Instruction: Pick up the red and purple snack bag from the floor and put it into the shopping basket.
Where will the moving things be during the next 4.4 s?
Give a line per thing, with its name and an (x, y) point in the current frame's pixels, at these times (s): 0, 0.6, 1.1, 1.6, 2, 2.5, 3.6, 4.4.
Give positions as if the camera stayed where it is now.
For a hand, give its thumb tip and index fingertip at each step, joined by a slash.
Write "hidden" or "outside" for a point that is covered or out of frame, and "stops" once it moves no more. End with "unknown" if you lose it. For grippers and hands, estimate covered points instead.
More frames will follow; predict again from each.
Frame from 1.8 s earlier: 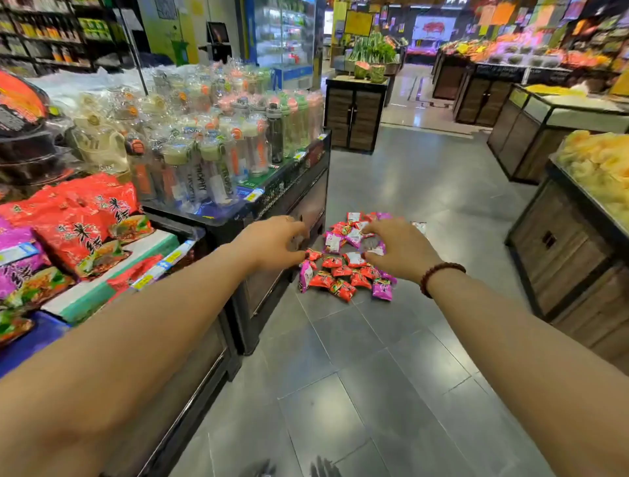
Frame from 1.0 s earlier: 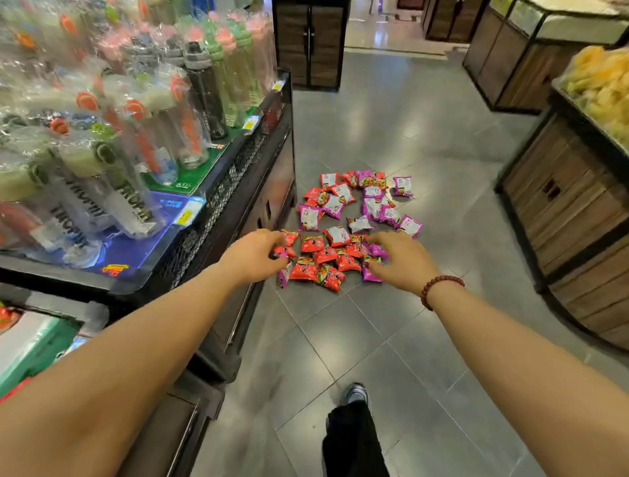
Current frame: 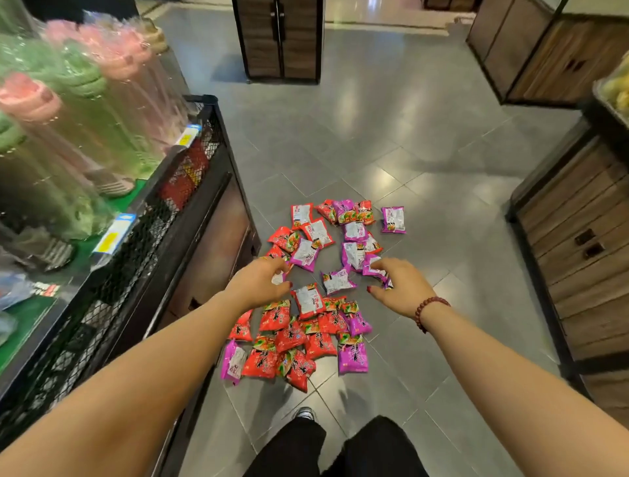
red snack bag: (291, 334) (291, 334) (291, 334) (291, 334) (282, 340) (286, 348) (282, 361) (251, 294)
red snack bag: (320, 342) (320, 342) (320, 342) (320, 342) (320, 342) (320, 342) (310, 336) (313, 247)
left hand: (290, 283)/(287, 269) (300, 264)/(289, 257) (290, 327)/(279, 326) (289, 352)/(280, 350) (288, 362)/(281, 360) (288, 346)/(284, 351) (282, 363)/(273, 365) (249, 295)/(236, 296)
right hand: (370, 287)/(372, 269) (366, 242)/(361, 234) (323, 299)/(320, 293) (297, 332)/(300, 331) (287, 337)/(295, 336) (299, 353)/(299, 350) (305, 336)/(320, 327) (310, 247)/(317, 239)

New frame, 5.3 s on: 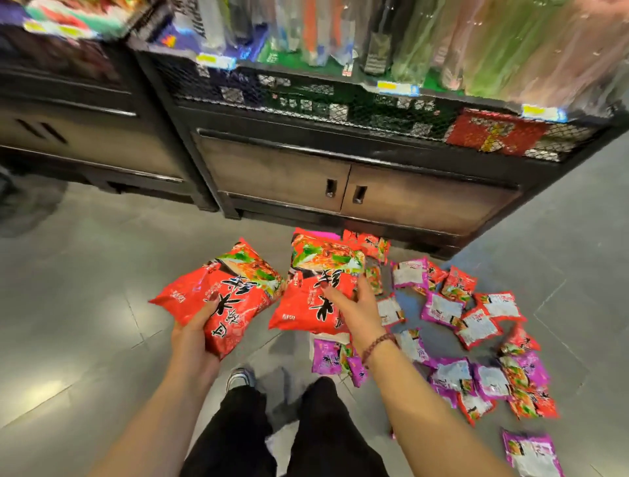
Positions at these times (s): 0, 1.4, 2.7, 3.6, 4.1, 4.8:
red snack bag: (222, 296) outside outside outside outside outside
red snack bag: (318, 282) outside outside outside outside outside
left hand: (221, 298)/(212, 289) outside outside outside outside outside
right hand: (317, 287)/(337, 271) outside outside outside outside outside

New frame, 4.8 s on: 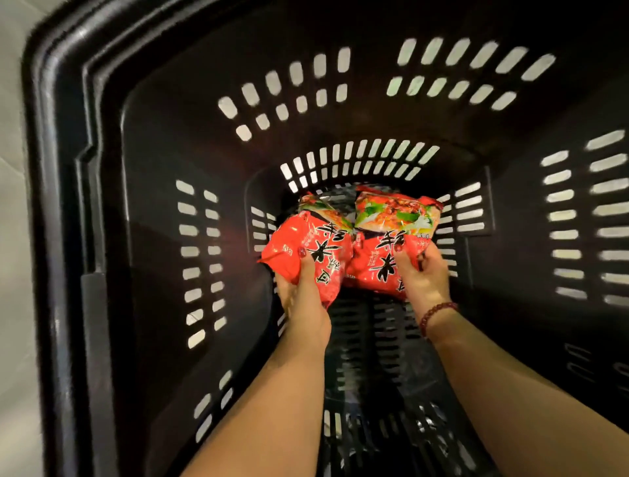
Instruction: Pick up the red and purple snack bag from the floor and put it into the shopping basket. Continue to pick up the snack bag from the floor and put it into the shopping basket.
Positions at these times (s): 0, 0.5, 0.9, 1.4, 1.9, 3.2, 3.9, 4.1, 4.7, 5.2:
red snack bag: (310, 246) (311, 230) (310, 226) (318, 228) (319, 211) hidden hidden hidden hidden hidden
red snack bag: (393, 241) (389, 226) (389, 229) (389, 215) (406, 208) hidden hidden hidden hidden hidden
left hand: (308, 252)/(288, 248) (344, 263)/(304, 210) (323, 251)/(322, 204) (361, 252)/(308, 216) (361, 276)/(352, 213) unknown
right hand: (396, 250)/(400, 241) (367, 264)/(390, 207) (383, 257)/(389, 202) (376, 244)/(390, 189) (408, 263)/(428, 200) unknown

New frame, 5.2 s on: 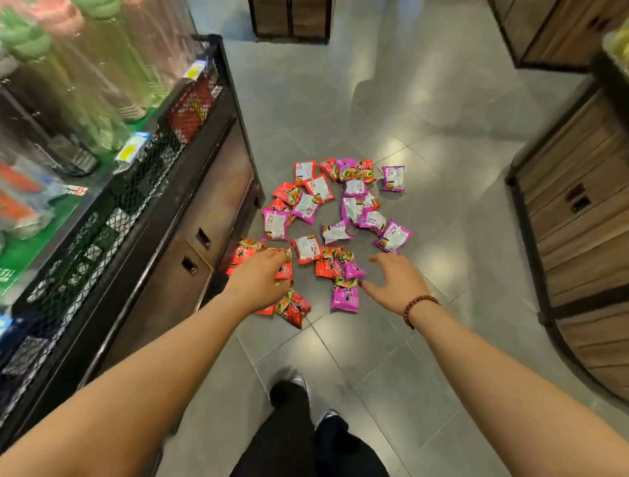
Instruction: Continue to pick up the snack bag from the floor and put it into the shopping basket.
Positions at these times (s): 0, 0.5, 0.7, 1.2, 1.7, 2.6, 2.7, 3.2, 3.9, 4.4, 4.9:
purple snack bag: (345, 295) (345, 295) (345, 295) (345, 295) (347, 291) (335, 301) (331, 297) (290, 253) (290, 281) outside outside
purple snack bag: (348, 266) (348, 266) (348, 266) (348, 266) (348, 266) (335, 274) (333, 268) (328, 228) (307, 233) (272, 459) outside
left hand: (288, 279)/(289, 258) (308, 211)/(308, 198) (316, 198)/(311, 194) (332, 234)/(321, 236) (345, 284)/(332, 270) (330, 293)/(324, 279) (327, 290)/(320, 276) (290, 250)/(273, 236) (308, 278)/(271, 273) outside outside
right hand: (361, 280)/(368, 256) (367, 212)/(371, 198) (369, 206)/(374, 195) (366, 229)/(366, 223) (350, 262)/(350, 253) (338, 268)/(334, 258) (335, 263)/(332, 252) (334, 222)/(327, 204) (320, 223)/(288, 205) (293, 452)/outside outside

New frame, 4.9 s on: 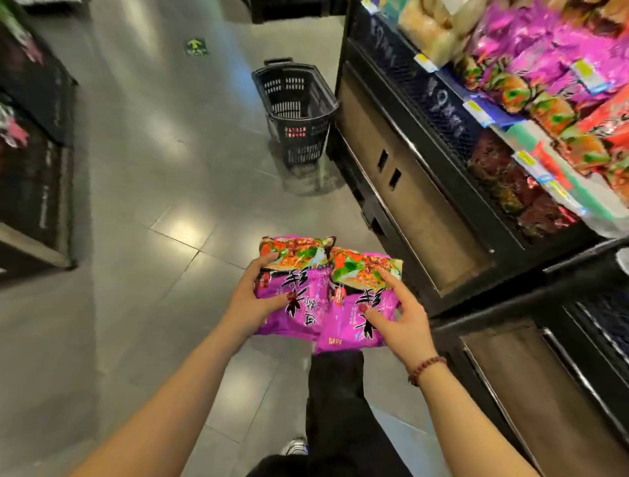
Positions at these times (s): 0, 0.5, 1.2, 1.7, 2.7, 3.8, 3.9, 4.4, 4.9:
purple snack bag: (294, 287) (273, 159) (242, 55) (264, 24) (289, 74) (289, 141) (288, 139) (293, 94) hidden
purple snack bag: (358, 300) (326, 166) (286, 80) (298, 54) (315, 90) (309, 153) stops
left hand: (291, 296)/(279, 257) (271, 166)/(257, 138) (242, 62)/(236, 42) (263, 29)/(258, 14) (284, 76)/(283, 69) (288, 144)/(283, 136) (290, 142)/(283, 134) (290, 93)/(292, 87) (289, 46)/(299, 44)
right hand: (361, 306)/(380, 270) (328, 159)/(333, 124) (287, 63)/(291, 43) (301, 35)/(302, 22) (316, 71)/(314, 66) (308, 140)/(307, 135) (308, 139)/(307, 133) (300, 95)/(302, 90) (307, 57)/(317, 52)

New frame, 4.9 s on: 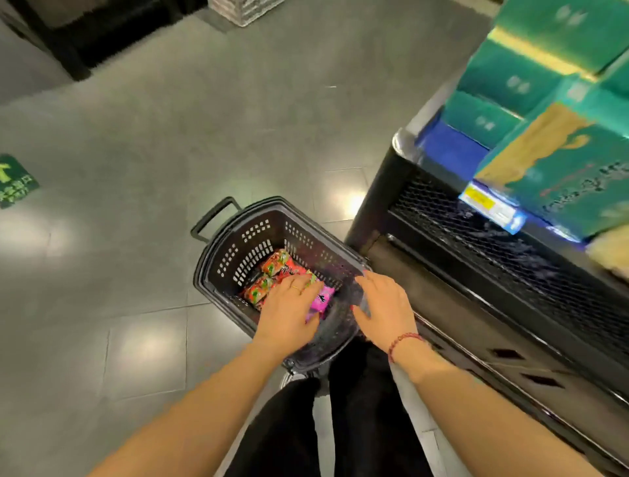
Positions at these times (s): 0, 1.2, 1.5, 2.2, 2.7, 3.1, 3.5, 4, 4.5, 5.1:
left hand: (314, 321)/(318, 289) outside outside outside outside outside outside outside outside outside
right hand: (355, 315)/(359, 284) outside unknown

